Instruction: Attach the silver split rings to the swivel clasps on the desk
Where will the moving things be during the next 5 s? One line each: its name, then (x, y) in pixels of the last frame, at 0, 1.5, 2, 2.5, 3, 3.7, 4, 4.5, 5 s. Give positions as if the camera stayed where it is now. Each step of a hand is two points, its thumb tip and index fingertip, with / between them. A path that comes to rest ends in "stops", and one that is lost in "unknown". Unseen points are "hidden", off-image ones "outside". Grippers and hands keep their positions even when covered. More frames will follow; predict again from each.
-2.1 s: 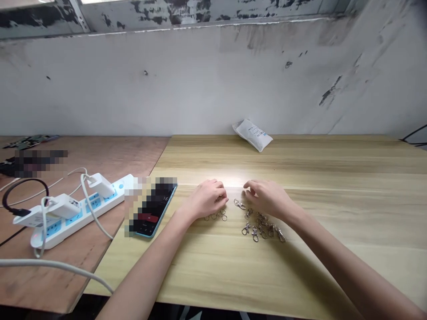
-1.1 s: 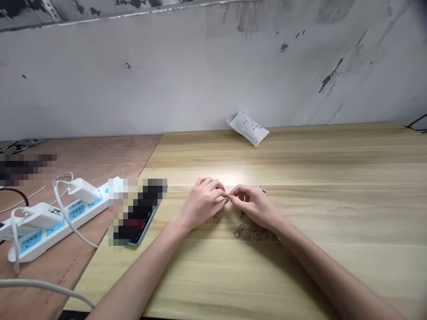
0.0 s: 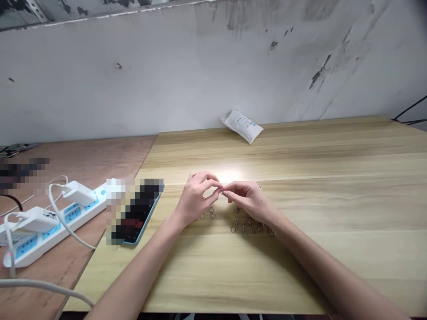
silver swivel clasp: (222, 191) (222, 189) (218, 188) (221, 188) (219, 196) (249, 196) (249, 196) (249, 196) hidden
silver swivel clasp: (257, 185) (257, 185) (257, 185) (257, 185) (257, 185) (255, 184) (249, 186) (245, 186) (239, 188)
left hand: (219, 189)/(223, 189) (216, 189)/(218, 191) (213, 187)/(214, 191) (218, 190)/(218, 194) (215, 186)/(216, 188) (206, 197)/(211, 198) (205, 196)/(211, 199) (201, 188)/(207, 198) (210, 183)/(196, 196)
right hand: (224, 192)/(220, 195) (226, 192)/(219, 181) (240, 178)/(237, 167) (229, 191)/(223, 192) (221, 200)/(216, 204) (259, 183)/(260, 183) (255, 186)/(253, 189) (251, 186)/(247, 186) (244, 186)/(243, 188)

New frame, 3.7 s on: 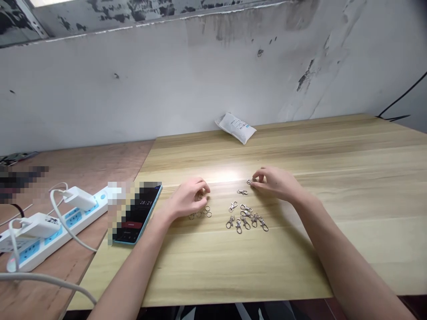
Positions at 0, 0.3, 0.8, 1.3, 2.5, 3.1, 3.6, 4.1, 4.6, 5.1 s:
silver swivel clasp: (250, 182) (243, 185) (240, 184) (234, 187) (218, 190) (214, 187) (221, 184) (215, 185) (216, 186) hidden
left hand: (203, 197)/(208, 197) (202, 196)/(208, 198) (198, 188)/(204, 197) (205, 183)/(193, 196) (215, 191)/(218, 191) (211, 187)/(212, 188) (212, 189)/(213, 190) (210, 188)/(212, 189) (212, 187)/(214, 188) (204, 185)/(205, 187)
right hand: (253, 182)/(254, 181) (249, 184)/(248, 188) (246, 184)/(242, 185) (239, 184)/(238, 187) (222, 191)/(217, 190) (222, 190)/(219, 191) (226, 184)/(224, 187) (223, 184)/(221, 189) (217, 189)/(221, 199) (223, 191)/(222, 195)

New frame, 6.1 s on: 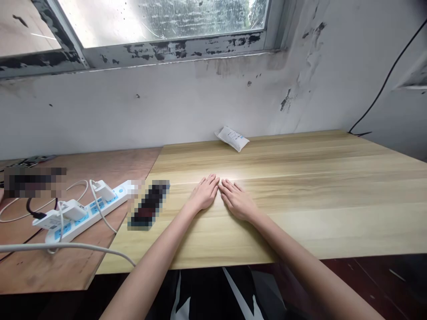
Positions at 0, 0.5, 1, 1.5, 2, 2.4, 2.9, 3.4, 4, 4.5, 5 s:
bunch of silver swivel clasps: (228, 195) (223, 188) (223, 188) (222, 180) stops
bunch of silver split rings: (205, 193) (205, 188) (205, 184) (206, 179) hidden hidden hidden hidden (205, 171) stops
silver swivel clasp: hidden hidden hidden hidden (225, 180) (225, 177) (226, 176) (223, 175) (216, 181) stops
left hand: (217, 187)/(220, 180) (216, 194)/(216, 185) (213, 190)/(214, 189) (213, 188)/(214, 189) (225, 191)/(225, 189) (224, 189)/(223, 189) (223, 188)/(220, 189) (210, 184)/(213, 185) (213, 181)/(216, 181) (215, 181)/(218, 179) (213, 182)/(215, 183)
right hand: (222, 196)/(218, 186) (225, 182)/(219, 182) (221, 182)/(221, 186) (220, 181)/(220, 184) (225, 173)/(225, 176) (225, 173)/(226, 176) (226, 171)/(227, 174) (225, 174)/(222, 174) (219, 183)/(215, 183) stops

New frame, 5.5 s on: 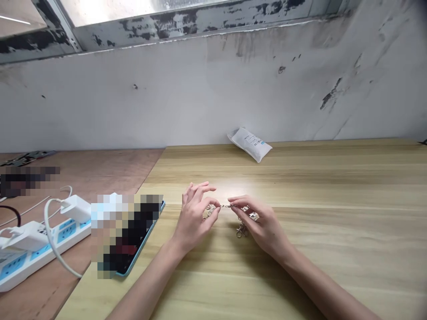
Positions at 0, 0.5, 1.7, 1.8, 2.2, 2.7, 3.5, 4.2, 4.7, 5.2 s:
silver swivel clasp: (226, 206) (226, 208) (226, 209) (226, 210) (225, 208) (226, 207) (228, 214) (232, 212) (239, 203) (230, 203)
silver split ring: (221, 206) (222, 209) (222, 210) (223, 210) (221, 206) (223, 204) (225, 213) (224, 212) (237, 202) (233, 199)
left hand: (216, 207)/(219, 208) (217, 210)/(221, 212) (216, 210)/(221, 213) (217, 211)/(221, 213) (215, 206)/(218, 208) (219, 205)/(220, 208) (225, 216)/(227, 215) (218, 210)/(219, 214) (204, 204)/(207, 201) (208, 203)/(210, 204)
right hand: (236, 209)/(230, 209) (235, 211)/(228, 209) (235, 211)/(227, 212) (235, 213)/(226, 213) (235, 213)/(227, 215) (226, 211)/(223, 214) (231, 216)/(225, 217) (235, 216)/(233, 217) (244, 201)/(239, 202) (249, 204)/(243, 206)

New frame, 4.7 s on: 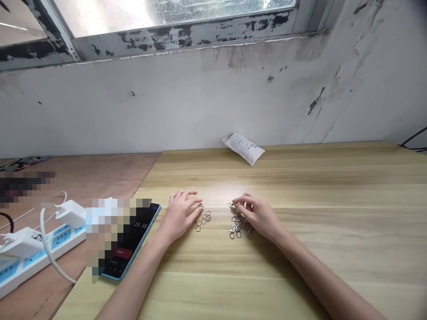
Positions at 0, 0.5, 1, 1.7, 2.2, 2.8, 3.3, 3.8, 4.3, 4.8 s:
silver swivel clasp: (232, 205) (223, 205) stops
silver swivel clasp: hidden hidden (235, 209) (223, 209) (221, 211) (217, 210) (220, 211) (220, 211) (227, 219) (230, 208)
silver split ring: hidden hidden hidden (213, 208) (216, 210) (216, 208) (219, 210) (218, 211) (222, 218) (223, 208)
left hand: (199, 207)/(202, 204) (203, 206)/(205, 207) (203, 207)/(209, 205) (209, 208)/(212, 207) (212, 212)/(216, 210) (212, 213)/(217, 207) (215, 215)/(218, 205) (218, 213)/(220, 206) (218, 216)/(219, 219) (201, 210)/(202, 206)
right hand: (238, 203)/(233, 204) (242, 206)/(237, 208) (238, 207)/(239, 212) (229, 211)/(229, 216) (228, 214)/(227, 216) (224, 216)/(223, 209) (225, 212)/(223, 217) (222, 218)/(219, 222) (227, 220)/(230, 234) (234, 203)/(235, 214)

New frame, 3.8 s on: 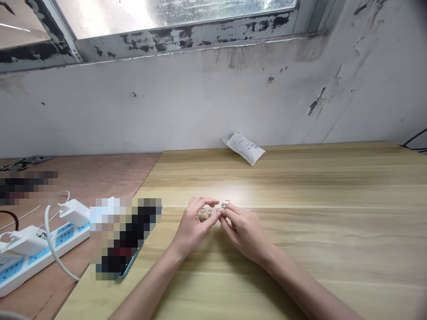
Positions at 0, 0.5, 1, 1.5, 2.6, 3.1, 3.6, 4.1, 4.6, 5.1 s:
silver swivel clasp: (220, 211) (227, 218) (230, 208) (223, 203) stops
silver split ring: (218, 211) (223, 217) (223, 207) (224, 199) stops
silver swivel clasp: hidden hidden hidden (233, 219) (223, 208) (220, 215) (219, 211) (222, 215) (224, 214) (219, 216)
left hand: (219, 213)/(220, 206) (219, 216)/(220, 218) (202, 210)/(203, 206) (206, 210)/(206, 213) (219, 217)/(217, 219) (221, 217)/(220, 218) (220, 215)/(218, 210) (219, 216)/(218, 219) (213, 213)/(213, 215) (216, 214)/(217, 215)
right hand: (223, 217)/(220, 222) (227, 219)/(230, 233) (234, 203)/(235, 214) (238, 216)/(237, 223) (227, 207)/(225, 210) (219, 220)/(212, 222) (221, 218)/(212, 215) (223, 216)/(225, 230) (227, 215)/(230, 228) (222, 221)/(219, 221)

